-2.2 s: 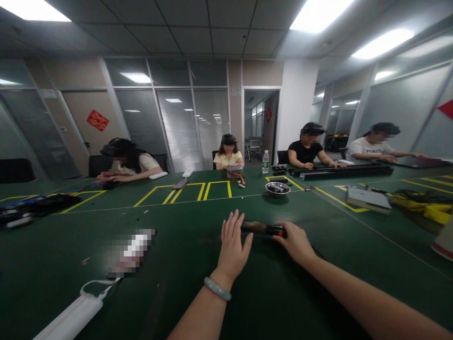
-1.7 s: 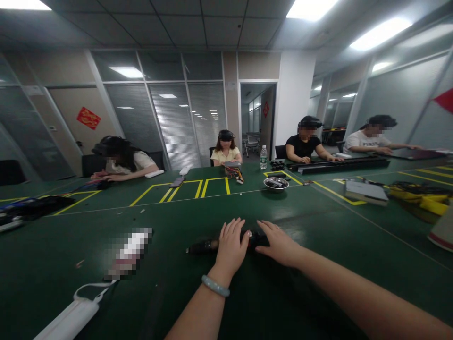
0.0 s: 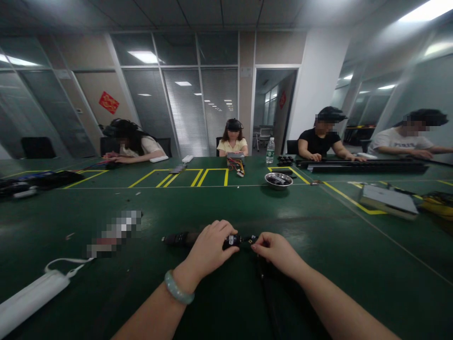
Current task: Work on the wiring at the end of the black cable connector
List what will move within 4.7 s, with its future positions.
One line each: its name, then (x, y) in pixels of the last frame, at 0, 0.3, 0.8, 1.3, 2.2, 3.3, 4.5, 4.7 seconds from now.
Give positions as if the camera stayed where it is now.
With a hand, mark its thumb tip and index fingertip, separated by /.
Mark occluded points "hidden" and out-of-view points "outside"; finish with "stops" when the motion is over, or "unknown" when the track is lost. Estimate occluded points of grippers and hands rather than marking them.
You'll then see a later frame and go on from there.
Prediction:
left hand: (235, 249)/(237, 235) (239, 252)/(242, 243) (238, 255)/(242, 250) (242, 254)/(245, 252) (245, 252)/(245, 250) stops
right hand: (254, 247)/(258, 251) (252, 250)/(255, 254) (254, 258)/(255, 260) (255, 257)/(255, 259) stops

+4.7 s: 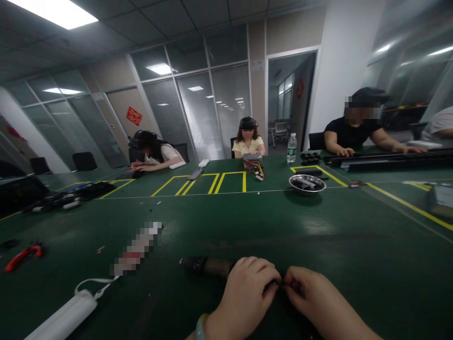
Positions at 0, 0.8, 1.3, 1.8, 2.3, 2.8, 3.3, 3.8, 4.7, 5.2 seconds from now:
left hand: (276, 286)/(282, 284) (273, 284)/(282, 284) (275, 287)/(281, 289) (276, 286)/(280, 286) (273, 282)/(277, 281) (272, 282)/(279, 276) (272, 283)/(279, 277) (273, 284)/(278, 280) (272, 283)/(280, 279) (254, 252)/(253, 236)

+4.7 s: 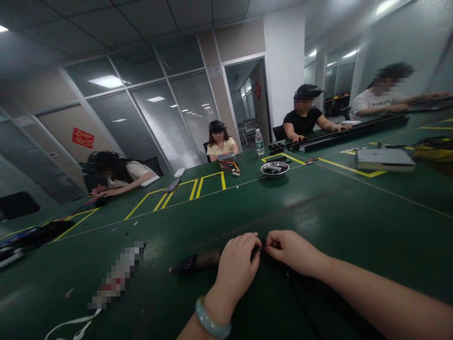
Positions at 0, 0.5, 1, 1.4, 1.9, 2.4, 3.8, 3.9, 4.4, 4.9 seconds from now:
left hand: (256, 253)/(261, 247) (235, 231)/(233, 220) (146, 249)/(133, 249) (206, 228)/(204, 217) (257, 254)/(258, 246) (258, 253)/(258, 246) (258, 256)/(262, 251) stops

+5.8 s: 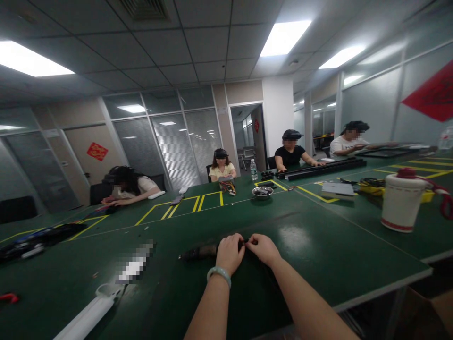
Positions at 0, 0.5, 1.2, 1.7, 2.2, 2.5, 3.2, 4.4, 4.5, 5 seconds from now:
left hand: (242, 246)/(243, 243) (243, 245)/(244, 244) (240, 236)/(242, 235) (238, 236)/(240, 234) (237, 239)/(240, 237) (237, 240)/(239, 237) (238, 239)/(240, 239) (240, 238)/(240, 237) stops
right hand: (248, 244)/(250, 247) (248, 244)/(250, 248) (246, 236)/(247, 239) stops

